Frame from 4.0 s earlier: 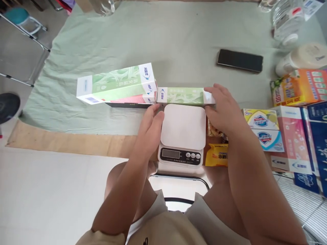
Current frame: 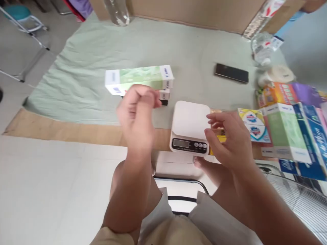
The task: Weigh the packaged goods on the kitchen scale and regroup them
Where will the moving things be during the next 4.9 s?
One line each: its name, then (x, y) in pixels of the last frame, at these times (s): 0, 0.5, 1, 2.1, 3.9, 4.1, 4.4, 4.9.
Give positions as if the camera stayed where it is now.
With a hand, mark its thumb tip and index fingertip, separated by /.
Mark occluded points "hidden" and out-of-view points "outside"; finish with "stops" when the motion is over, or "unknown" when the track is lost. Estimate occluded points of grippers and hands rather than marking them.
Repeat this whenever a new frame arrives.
green toothpaste box: (139, 78) (141, 76) (201, 112) (203, 106) (243, 99) stops
pink toothpaste box: (162, 95) (162, 95) (162, 95) (162, 95) hidden (140, 86) (152, 79) (198, 101)
left hand: (149, 91)/(155, 103) (104, 85)/(112, 79) (174, 109)/(173, 110) (197, 117)/(191, 100) unknown
right hand: (207, 129)/(204, 118) (165, 97)/(163, 68) (216, 114)/(219, 100) (240, 106)/(240, 99) (165, 114)/(168, 94) (163, 116)/(166, 94) (180, 106)/(183, 87) (226, 100)/(222, 98)

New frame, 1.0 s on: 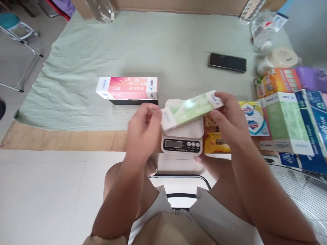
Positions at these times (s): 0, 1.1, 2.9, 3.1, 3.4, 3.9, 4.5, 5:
green toothpaste box: (192, 110) (194, 104) (240, 92) stops
pink toothpaste box: (128, 87) (128, 87) hidden (132, 90) (141, 83) (189, 101) (184, 114) (184, 113)
left hand: (160, 111)/(160, 112) (187, 117)/(180, 99) unknown
right hand: (208, 111)/(211, 95) (232, 101)/(233, 94) (154, 115)/(156, 94) (151, 118)/(154, 94) (167, 107)/(168, 86) (218, 95)/(214, 93) (219, 98)/(217, 95) (209, 103)/(208, 98)

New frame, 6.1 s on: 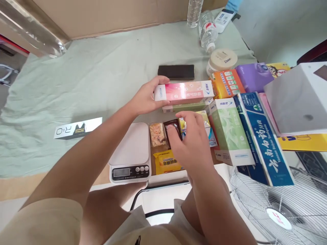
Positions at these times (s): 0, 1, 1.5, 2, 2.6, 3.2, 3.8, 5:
pink toothpaste box: (184, 92) (189, 102) stops
black and silver R&O toothpaste box: (78, 129) (78, 129) (79, 135) (63, 132) (123, 146) (121, 147) (119, 145) (201, 88)
left hand: (173, 105)/(169, 82) (49, 138)/(52, 142) (45, 140)/(58, 137) (15, 150)/(44, 145) (96, 164)/(80, 163) (91, 174)/(93, 153) (107, 163)/(108, 145) (179, 97)/(186, 84)
right hand: (172, 125)/(175, 117) (135, 139)/(138, 132) (91, 154)/(98, 136) unknown

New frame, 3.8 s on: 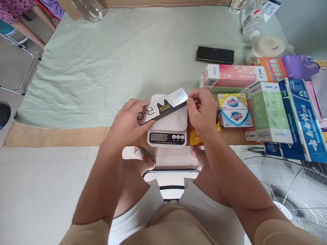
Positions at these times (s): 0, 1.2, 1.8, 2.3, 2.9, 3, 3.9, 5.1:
black and silver R&O toothpaste box: (162, 107) (249, 65) stops
clear-wrapped pastry snack: (194, 109) (194, 109) (194, 109) (195, 109) (196, 110) (197, 110) (200, 106) (163, 111)
left hand: (150, 121)/(151, 106) (226, 71)/(238, 58) (159, 97)/(159, 103) (152, 107)/(153, 104) (154, 107)/(153, 102) (159, 111)/(158, 103) (167, 116)/(166, 107) (163, 109)/(157, 102)
right hand: (190, 99)/(187, 99) (248, 106)/(261, 102) (225, 106)/(228, 101) (193, 117)/(193, 107) (190, 119)/(194, 105) (191, 119)/(195, 104) (204, 108)/(207, 102) (175, 121)/(170, 120)

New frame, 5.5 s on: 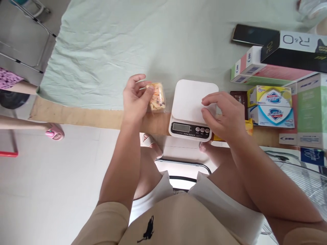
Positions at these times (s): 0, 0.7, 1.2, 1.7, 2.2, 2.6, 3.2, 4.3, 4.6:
clear-wrapped pastry snack: (156, 96) (162, 89) (165, 87) stops
yellow soap packet: (247, 127) (247, 127) (232, 130) (234, 128) (205, 105) (200, 105) (200, 105) (152, 122) (154, 119)
left hand: (153, 87)/(145, 76) (170, 93)/(165, 78) (176, 90)/(174, 78) (202, 118)/(206, 117) (183, 102)/(188, 98) (189, 111)/(194, 101) (194, 113)/(198, 103) (154, 123)/(151, 121) (157, 116)/(156, 116)
right hand: (205, 107)/(200, 107) (232, 111)/(227, 110) (225, 138)/(223, 121) (231, 134)/(224, 118) (200, 112)/(192, 95) (214, 107)/(209, 93) (213, 105)/(207, 94) (208, 101)/(203, 93) (207, 103)/(202, 96)

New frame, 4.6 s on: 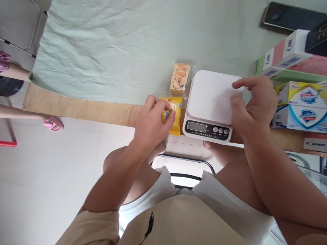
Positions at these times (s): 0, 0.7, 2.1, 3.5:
yellow soap packet: (169, 116) (178, 116) stops
dark brown snack packet: hidden (263, 95) (296, 85) (181, 85)
left hand: (170, 112)/(169, 112) (170, 84)/(171, 70) outside (173, 95)/(179, 92)
right hand: (233, 99)/(228, 90) (249, 96)/(247, 86) (275, 116)/(278, 94) (190, 109)/(182, 96)

